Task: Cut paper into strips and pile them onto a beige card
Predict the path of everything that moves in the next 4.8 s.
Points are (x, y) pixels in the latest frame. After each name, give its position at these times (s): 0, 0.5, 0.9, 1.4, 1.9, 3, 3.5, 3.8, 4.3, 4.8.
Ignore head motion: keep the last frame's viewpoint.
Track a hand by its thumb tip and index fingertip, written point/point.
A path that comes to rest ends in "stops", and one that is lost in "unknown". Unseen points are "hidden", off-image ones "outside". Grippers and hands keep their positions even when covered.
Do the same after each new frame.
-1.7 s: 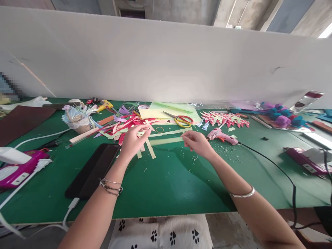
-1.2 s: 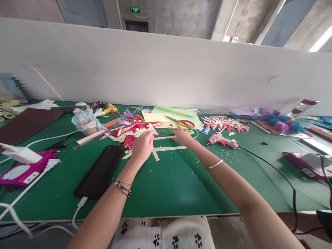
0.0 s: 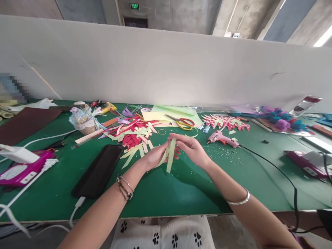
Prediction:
pale green paper strip: (172, 149) (172, 146) (170, 154) (173, 149) (171, 155) (172, 147) (172, 146) (171, 145) (171, 136) (172, 132)
left hand: (171, 140)/(177, 152) (174, 146)/(171, 155) (174, 150)/(171, 158) (173, 154)/(172, 149) (173, 153)/(169, 159) (170, 148)/(167, 151) (168, 146)/(167, 149) (166, 143)/(163, 146) (159, 136)/(157, 138) (155, 132)/(153, 134)
right hand: (177, 141)/(169, 135) (184, 136)/(179, 136) (176, 153)/(174, 152) (179, 151)/(181, 154) (176, 154)/(179, 158) (178, 148)/(179, 154) (177, 147)/(183, 152) (178, 148)/(181, 151) (187, 137)/(185, 138) (192, 132)/(191, 133)

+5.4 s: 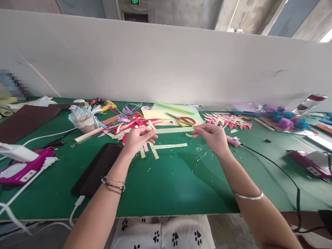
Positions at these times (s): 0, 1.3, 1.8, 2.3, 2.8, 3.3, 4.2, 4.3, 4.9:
pale green paper strip: (173, 130) (174, 144) stops
curled pale green paper strip: (197, 134) (197, 134) (204, 130) (198, 135) (187, 144) (167, 161) (167, 150) (172, 145) (175, 145)
left hand: (157, 131)/(156, 135) (155, 136)/(156, 134) (155, 139)/(156, 142) (157, 137)/(158, 132) (164, 140)/(157, 118) (162, 136)/(168, 135) (175, 144)/(175, 154) (173, 142)/(172, 152) (174, 149)/(171, 155)
right hand: (195, 128)/(194, 129) (193, 115)/(193, 112) (200, 123)/(202, 122) unknown

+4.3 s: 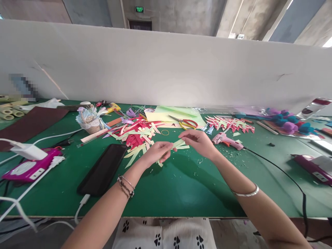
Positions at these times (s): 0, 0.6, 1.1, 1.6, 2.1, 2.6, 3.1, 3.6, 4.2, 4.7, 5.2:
curled pale green paper strip: (175, 145) (177, 146) (178, 144) (178, 143) (181, 136) (180, 133) (174, 145) (179, 142) (180, 140) (180, 139) (174, 146)
left hand: (176, 143)/(175, 153) (176, 151)/(173, 156) (171, 148)/(167, 152) (168, 144)/(166, 151) (166, 140)/(165, 146) (164, 138)/(163, 143) (170, 145)/(170, 151) (167, 143)/(166, 150) (164, 141)/(164, 146) (163, 139)/(163, 144) (170, 146)/(170, 153)
right hand: (182, 138)/(179, 140) (178, 151)/(179, 155) (188, 145)/(190, 150) (191, 144)/(193, 148) (196, 136)/(198, 141) (200, 130)/(197, 135) (178, 146)/(178, 149) (190, 141)/(193, 145) (198, 141)/(197, 144) (198, 139)/(198, 143) (175, 149)/(171, 147)

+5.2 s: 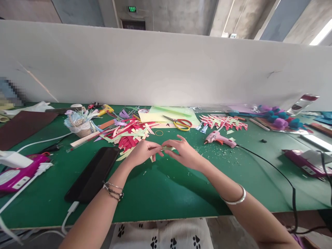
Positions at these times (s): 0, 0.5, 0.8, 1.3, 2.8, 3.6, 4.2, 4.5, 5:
curled pale green paper strip: (166, 148) (169, 143) (171, 140) (173, 143) (163, 139) stops
pale yellow paper sheet: (157, 118) (157, 118) (157, 118) (157, 118) (157, 118) (153, 115) (165, 81) (183, 99) (197, 161)
left hand: (163, 148)/(163, 155) (158, 143)/(159, 149) (156, 141)/(156, 147) (156, 142)/(156, 147) (163, 156)/(165, 150) (165, 157)/(167, 152) (166, 156)/(169, 151) (168, 153)/(170, 147) (143, 168)/(144, 155)
right hand: (167, 150)/(163, 148) (179, 142)/(183, 148) (187, 140)/(191, 146) (192, 145)/(192, 151) (166, 128)/(166, 127) (153, 114)/(155, 113) (175, 80)/(175, 86) (196, 72)/(194, 82) (186, 169)/(185, 176)

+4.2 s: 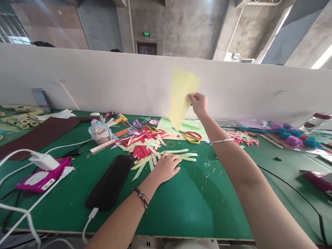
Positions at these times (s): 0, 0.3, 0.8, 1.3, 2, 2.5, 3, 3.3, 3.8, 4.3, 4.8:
pale yellow paper sheet: (182, 98) (201, 115) (223, 175) (205, 185) (196, 185) (197, 190) (196, 198) (186, 203) (189, 224) (188, 213) (184, 218)
left hand: (179, 167)/(182, 162) (181, 164)/(183, 159) (168, 177)/(169, 165) (177, 196)/(171, 204) (165, 198)/(175, 196) (163, 204)/(171, 194) (163, 213)/(163, 216) (157, 234)/(155, 224) (186, 148)/(183, 133) (181, 144)/(177, 146) (180, 155)/(179, 153)
right hand: (190, 97)/(190, 102) (214, 93)/(211, 101) (207, 182)/(205, 189) (185, 194)/(187, 197) (223, 186)/(219, 180) (226, 196)/(217, 191) (223, 200)/(219, 206) (218, 176)/(212, 180) (205, 170)/(200, 174) (198, 157)/(194, 154) (189, 159)/(193, 162)

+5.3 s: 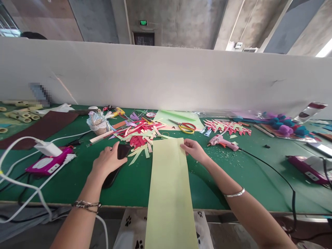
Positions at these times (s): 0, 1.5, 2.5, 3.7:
pale yellow paper sheet: (170, 195) (181, 202) (181, 198) (175, 192)
left hand: (126, 157)/(117, 144) (177, 144)/(173, 151) (176, 145)/(171, 152) (172, 139)/(165, 147)
right hand: (180, 145)/(183, 148) (180, 152)/(176, 152) (179, 144)/(180, 152) (174, 141)/(179, 150)

